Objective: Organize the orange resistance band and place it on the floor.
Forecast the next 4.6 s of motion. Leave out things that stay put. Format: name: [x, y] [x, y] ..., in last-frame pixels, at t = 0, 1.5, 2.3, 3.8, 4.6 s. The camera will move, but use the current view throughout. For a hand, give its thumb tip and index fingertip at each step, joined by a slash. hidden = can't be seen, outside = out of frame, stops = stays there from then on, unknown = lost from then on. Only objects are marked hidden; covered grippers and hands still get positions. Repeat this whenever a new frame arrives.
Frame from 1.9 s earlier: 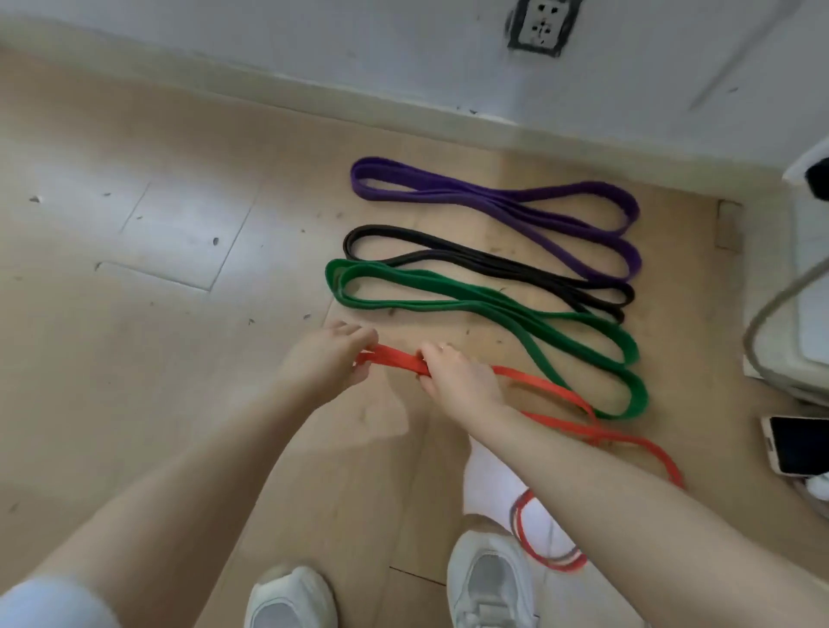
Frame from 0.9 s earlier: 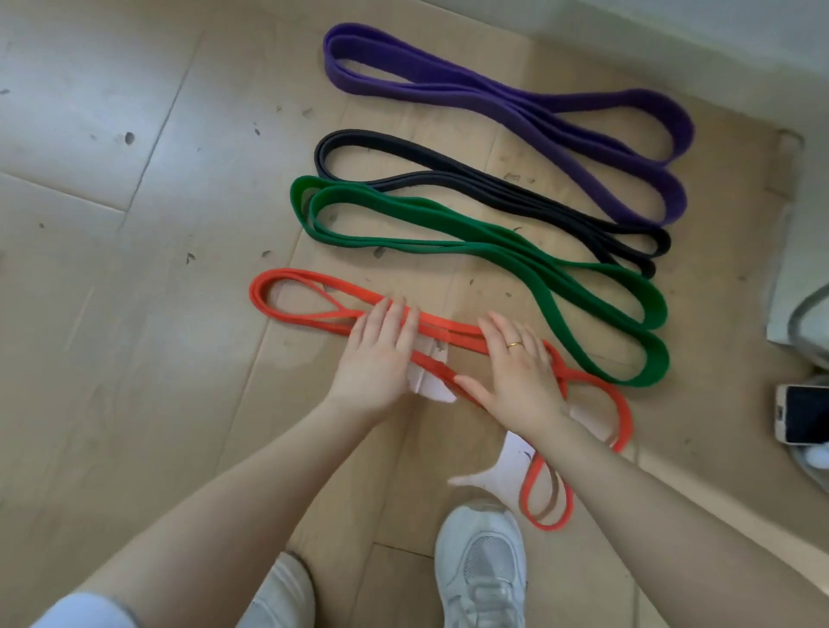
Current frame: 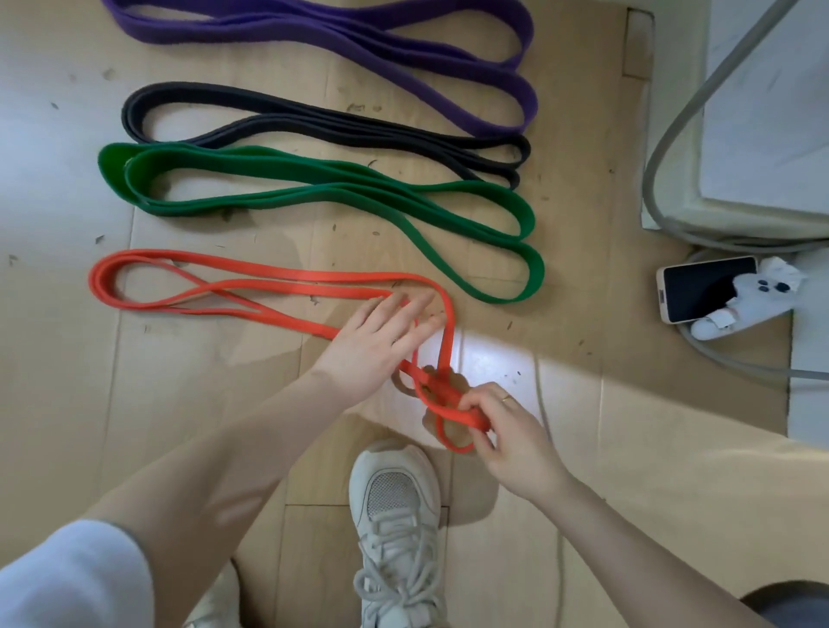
orange resistance band: [304, 300] [336, 303] [335, 305] [346, 317] [347, 323]
left hand: [376, 352]/[426, 313] [334, 373]/[349, 333] [294, 315]/[310, 290] [288, 381]/[302, 349] [286, 360]/[307, 330]
right hand: [472, 428]/[457, 415] [474, 368]/[485, 345] [520, 325]/[511, 321] [539, 363]/[528, 332] [504, 364]/[519, 341]

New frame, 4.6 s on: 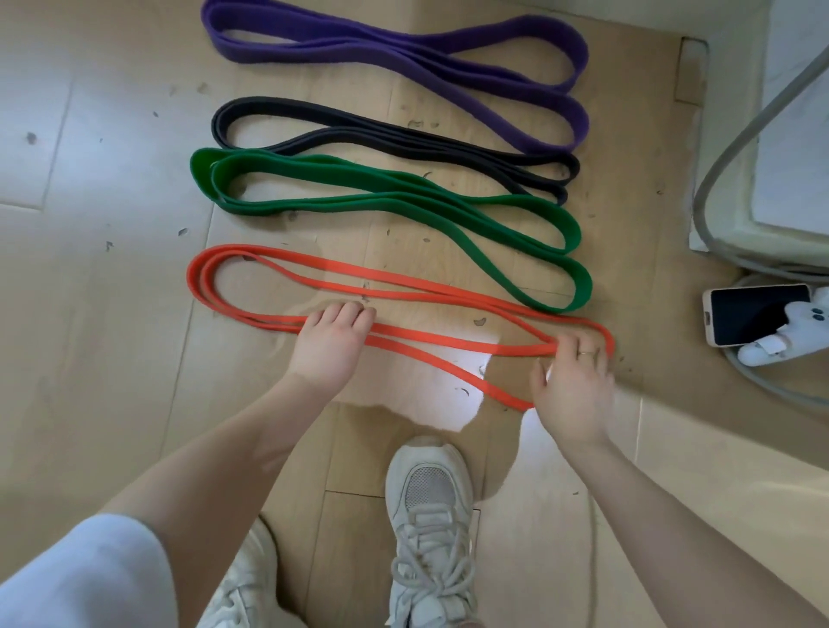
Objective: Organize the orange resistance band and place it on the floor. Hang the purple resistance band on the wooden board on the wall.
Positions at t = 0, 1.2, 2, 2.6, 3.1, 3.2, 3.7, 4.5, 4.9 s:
orange resistance band: [395, 321] [393, 282] [386, 282] [329, 245] stops
purple resistance band: [414, 58] [414, 58] [414, 58] [414, 58] [420, 66] [418, 71] outside hidden hidden
left hand: [335, 352]/[356, 326] [194, 268]/[201, 258] [212, 277]/[201, 270] [178, 164]/[171, 151] [223, 14]/[210, 18] [224, 20]/[215, 14] unknown
right hand: [542, 372]/[559, 351] [385, 329]/[374, 315] [325, 274]/[327, 261] [273, 118]/[284, 110] outside [248, 3]/outside unknown

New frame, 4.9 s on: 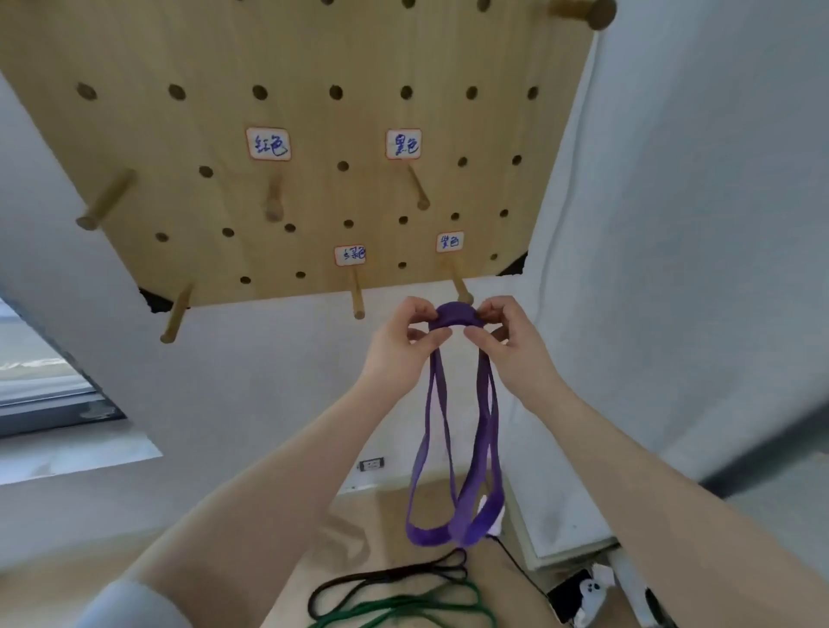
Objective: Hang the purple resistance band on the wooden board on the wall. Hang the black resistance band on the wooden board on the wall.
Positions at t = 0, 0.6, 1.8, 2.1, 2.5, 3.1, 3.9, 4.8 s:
purple resistance band: [460, 427] [445, 344] hidden hidden hidden [433, 368] stops
black resistance band: [389, 576] [389, 576] [389, 576] [389, 576] [380, 572] [313, 497] [408, 397] [405, 275]
left hand: [448, 327]/[440, 315] [446, 272]/[443, 272] [278, 627]/[279, 621] [308, 617]/[303, 615] [319, 583]/[314, 585] [311, 495]/[299, 501] [353, 289]/[350, 274] [391, 171]/[389, 168]
right hand: [464, 325]/[475, 312] [465, 270]/[466, 272] [323, 589]/[323, 585] [326, 589]/[320, 577] [322, 572]/[322, 565] [320, 487]/[321, 472] [364, 296]/[375, 276] [419, 164]/[419, 163]

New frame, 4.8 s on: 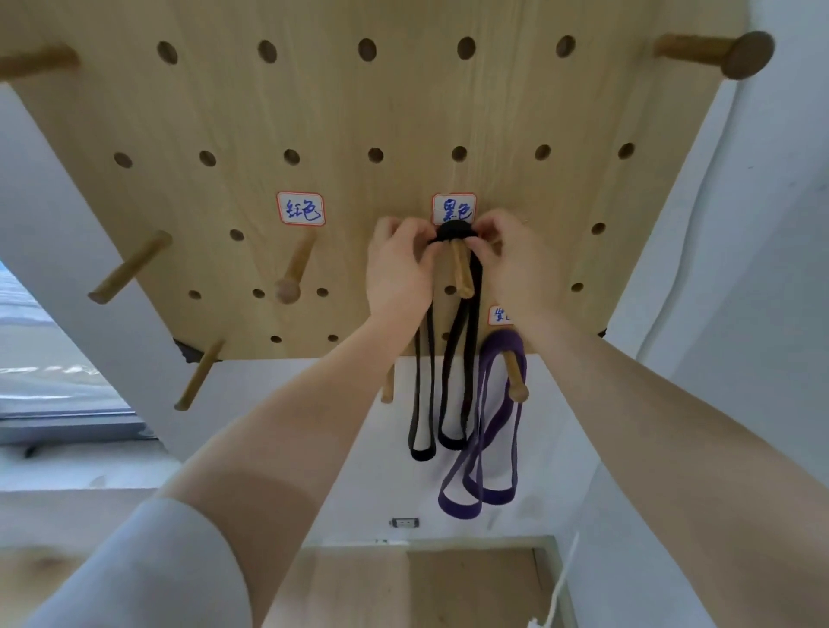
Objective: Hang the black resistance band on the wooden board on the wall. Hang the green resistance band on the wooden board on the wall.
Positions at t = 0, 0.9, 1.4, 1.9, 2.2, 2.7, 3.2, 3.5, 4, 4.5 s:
black resistance band: [447, 350] [464, 315] stops
green resistance band: outside outside outside outside outside [342, 533] [371, 463] [418, 467] [401, 426] [410, 423]
left hand: [435, 241]/[433, 236] [259, 618]/[268, 604] outside outside outside [266, 568]/[245, 553] [243, 382]/[238, 362] [339, 393]/[335, 373] [370, 350]/[364, 345] [377, 356]/[373, 351]
right hand: [469, 233]/[470, 231] [311, 603]/[306, 608] outside outside outside [289, 564]/[297, 538] [261, 386]/[297, 358] [361, 387]/[379, 368] [395, 350]/[408, 337] [404, 360]/[397, 373]

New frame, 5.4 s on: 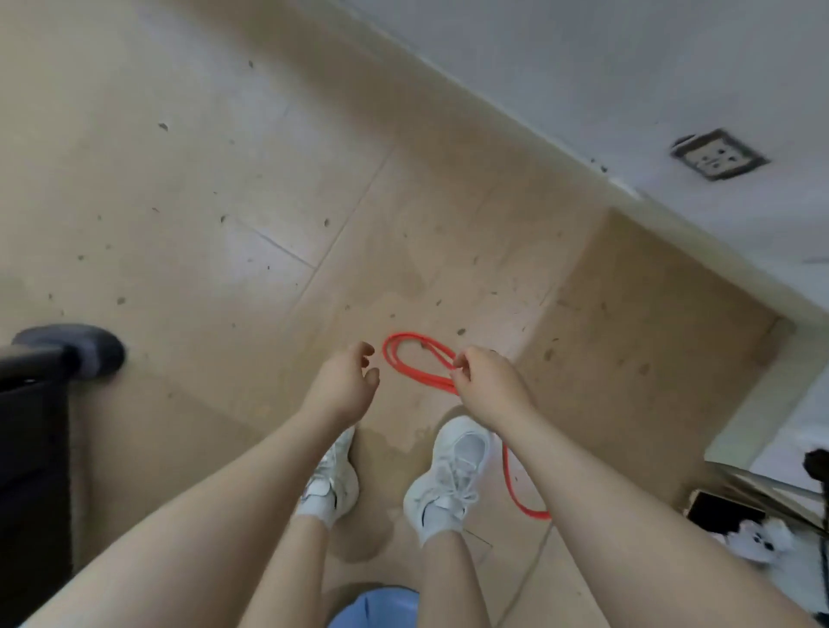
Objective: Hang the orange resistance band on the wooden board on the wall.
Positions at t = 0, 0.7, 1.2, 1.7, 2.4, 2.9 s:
orange resistance band: [447, 375] [430, 381] [510, 329] hidden hidden hidden
left hand: [372, 368]/[369, 348] [400, 352]/[396, 349] [514, 282]/[501, 266] unknown
right hand: [456, 363]/[451, 361] [421, 338]/[422, 329] [566, 283]/[584, 278] unknown

